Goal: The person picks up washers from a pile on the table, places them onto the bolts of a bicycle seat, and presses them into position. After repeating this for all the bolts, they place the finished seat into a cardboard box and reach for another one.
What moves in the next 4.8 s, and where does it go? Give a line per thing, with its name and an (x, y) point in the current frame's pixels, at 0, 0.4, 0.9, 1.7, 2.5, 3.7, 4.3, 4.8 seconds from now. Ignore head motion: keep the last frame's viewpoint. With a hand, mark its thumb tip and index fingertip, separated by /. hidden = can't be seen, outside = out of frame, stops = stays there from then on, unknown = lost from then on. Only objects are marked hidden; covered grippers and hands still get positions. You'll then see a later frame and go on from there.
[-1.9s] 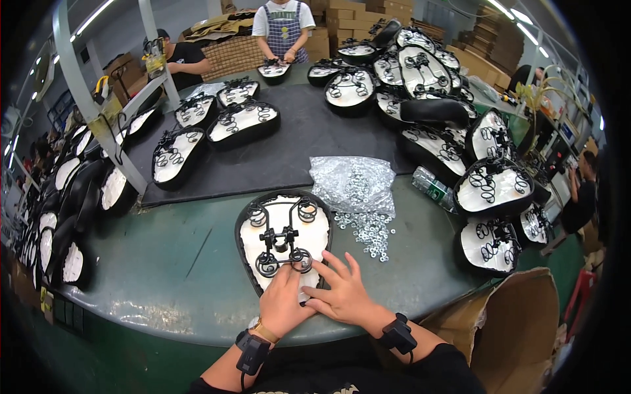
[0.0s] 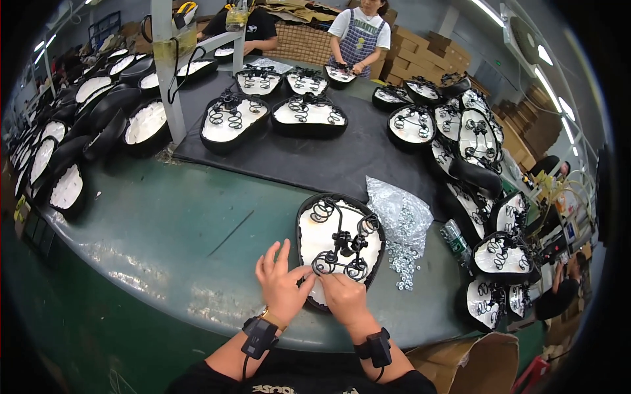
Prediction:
black bicycle seat with white underside and springs: (340, 246) (339, 246) (338, 246) (339, 247) (337, 246) (392, 255) outside hidden
left hand: (312, 277)/(309, 272) (308, 271)/(306, 265) (311, 270)/(309, 263) (315, 284)/(310, 265) (311, 292)/(312, 257) (338, 309)/(341, 277) (339, 300)/(345, 290) (256, 176)/(253, 159)
right hand: (322, 280)/(320, 272) (320, 277)/(320, 271) (322, 280)/(322, 273) (321, 280)/(322, 272) (321, 281)/(320, 274) (389, 313)/(402, 288) outside (515, 334)/(517, 329)

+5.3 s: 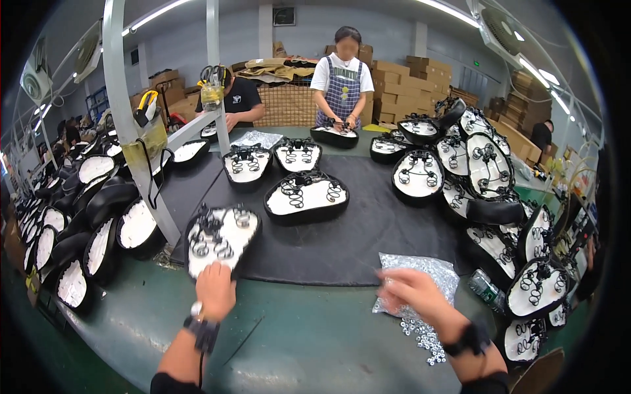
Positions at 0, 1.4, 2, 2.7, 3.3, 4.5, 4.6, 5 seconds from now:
black bicycle seat with white underside and springs: (221, 242) (204, 384) stops
black bicycle seat with white underside and springs: (307, 198) (326, 372) (330, 346) (336, 344) (336, 347) (349, 355) (350, 356) (354, 363)
small silver washer: hidden (423, 354) (377, 381) (362, 369) hidden hidden hidden hidden
small silver washer: hidden hidden hidden hidden hidden (430, 355) (425, 360) outside
left hand: (230, 286)/(224, 278) outside outside/(351, 386) outside/(362, 376) outside/(363, 374) outside outside outside
right hand: (388, 285)/(379, 279) (424, 360)/(425, 354) (382, 384)/(385, 377) (362, 371)/(366, 364) (361, 393)/(364, 378) (426, 358)/(429, 357) (424, 363)/(426, 362) outside

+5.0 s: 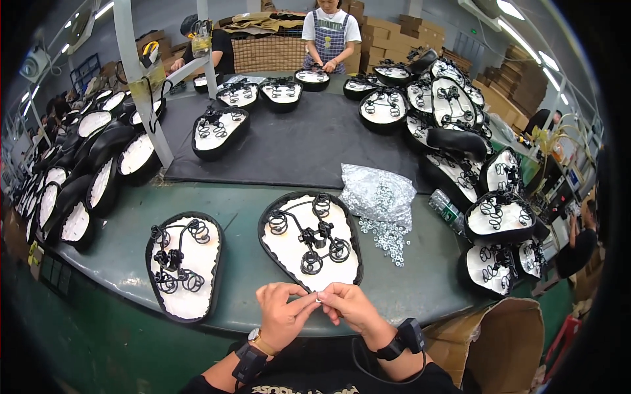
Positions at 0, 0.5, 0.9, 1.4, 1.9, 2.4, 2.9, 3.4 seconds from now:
small silver washer: (317, 297) (301, 284) (306, 267) hidden hidden hidden hidden hidden
left hand: (315, 304)/(316, 295) (300, 290)/(299, 285) (300, 270)/(301, 266) (300, 271)/(302, 265) (303, 268)/(304, 263) (295, 279)/(298, 272) (297, 265)/(298, 261) (300, 270)/(298, 266)
right hand: (320, 291)/(321, 301) (315, 290)/(314, 292) (320, 277)/(318, 271) (317, 275)/(317, 272) (320, 274)/(321, 274) (319, 276)/(315, 272) (321, 274)/(318, 265) (321, 272)/(320, 269)

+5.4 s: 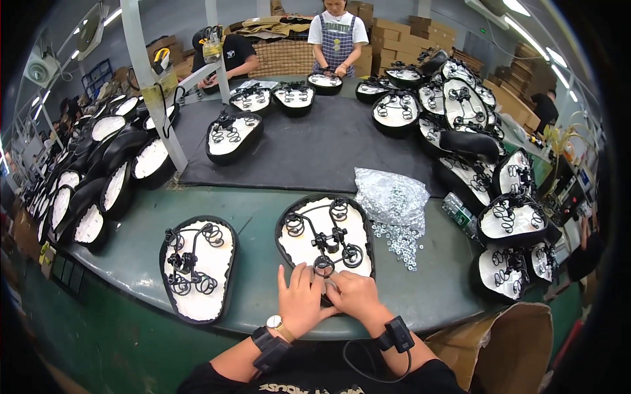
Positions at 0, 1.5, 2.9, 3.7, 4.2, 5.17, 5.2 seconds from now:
black bicycle seat with white underside and springs: (325, 246) (327, 246) (321, 252) (335, 251) stops
small silver washer: hidden hidden (394, 259) (378, 274) (341, 276) (350, 275) (349, 275)
left hand: (340, 307)/(323, 272) (325, 310)/(317, 271) (305, 297)/(299, 287) (317, 305)/(314, 285) (322, 306)/(323, 284) (334, 308)/(331, 285) (334, 308)/(331, 285)
right hand: (329, 284)/(331, 279) (329, 283)/(328, 272) (392, 264)/(394, 258) (378, 280)/(381, 272) (346, 280)/(344, 275) (350, 277)/(349, 272) (351, 277)/(350, 272)

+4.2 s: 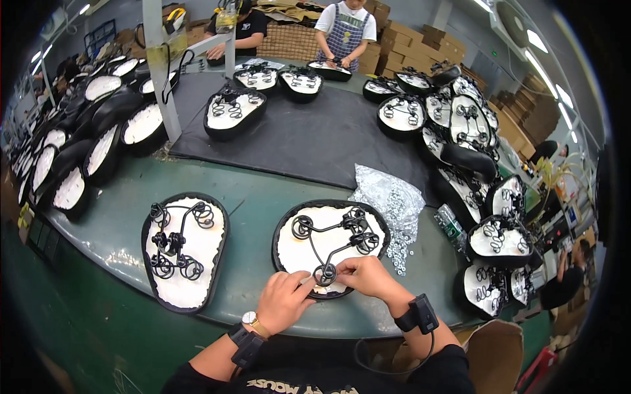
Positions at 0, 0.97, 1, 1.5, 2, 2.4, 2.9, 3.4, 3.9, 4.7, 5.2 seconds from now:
black bicycle seat with white underside and springs: (330, 245) (334, 246) (332, 246) (332, 246) (331, 245) (331, 245) (331, 245) (329, 233) (326, 233) (318, 253) (327, 253)
left hand: (311, 301)/(315, 280) (324, 305)/(323, 281) (324, 305)/(323, 282) (321, 304)/(321, 282) (322, 304)/(320, 282) (322, 305)/(322, 283) (318, 304)/(323, 284) (306, 287)/(309, 264) (302, 289)/(298, 253) (344, 311)/(340, 306) (298, 309)/(301, 302)
right hand: (337, 277)/(335, 272) (342, 275)/(340, 269) (343, 275)/(341, 269) (348, 276)/(349, 274) (346, 279)/(345, 275) (338, 279)/(337, 272) (341, 281)/(340, 274) (318, 290)/(320, 264) (317, 292)/(318, 269) (393, 275)/(394, 271) (388, 278)/(390, 276)

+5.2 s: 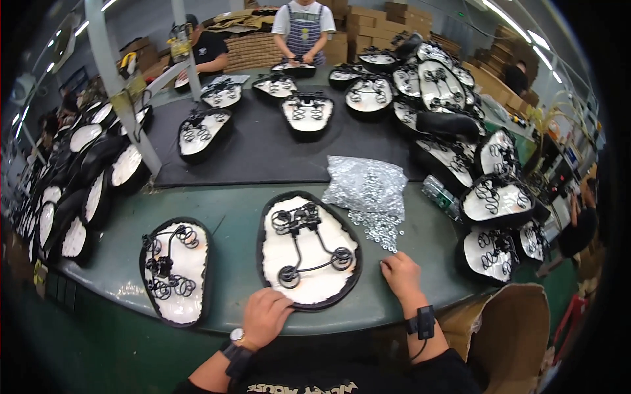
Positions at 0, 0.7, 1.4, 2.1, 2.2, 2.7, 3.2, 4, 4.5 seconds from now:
small silver washer: (382, 262) (318, 273) hidden hidden hidden hidden hidden hidden hidden
left hand: (290, 309)/(290, 302) (306, 305)/(299, 283) (300, 303)/(295, 282) (298, 303)/(295, 282) (297, 304)/(294, 282) (298, 300)/(292, 282) (297, 302)/(293, 279) (295, 300)/(293, 275) (295, 300)/(296, 272)
right hand: (381, 264)/(383, 261) (312, 278)/(316, 271) (308, 275)/(309, 266) (307, 300)/(310, 281) (304, 300)/(308, 282) (299, 298)/(306, 281) (299, 301)/(308, 283) (295, 297)/(304, 281) (296, 296)/(307, 281)

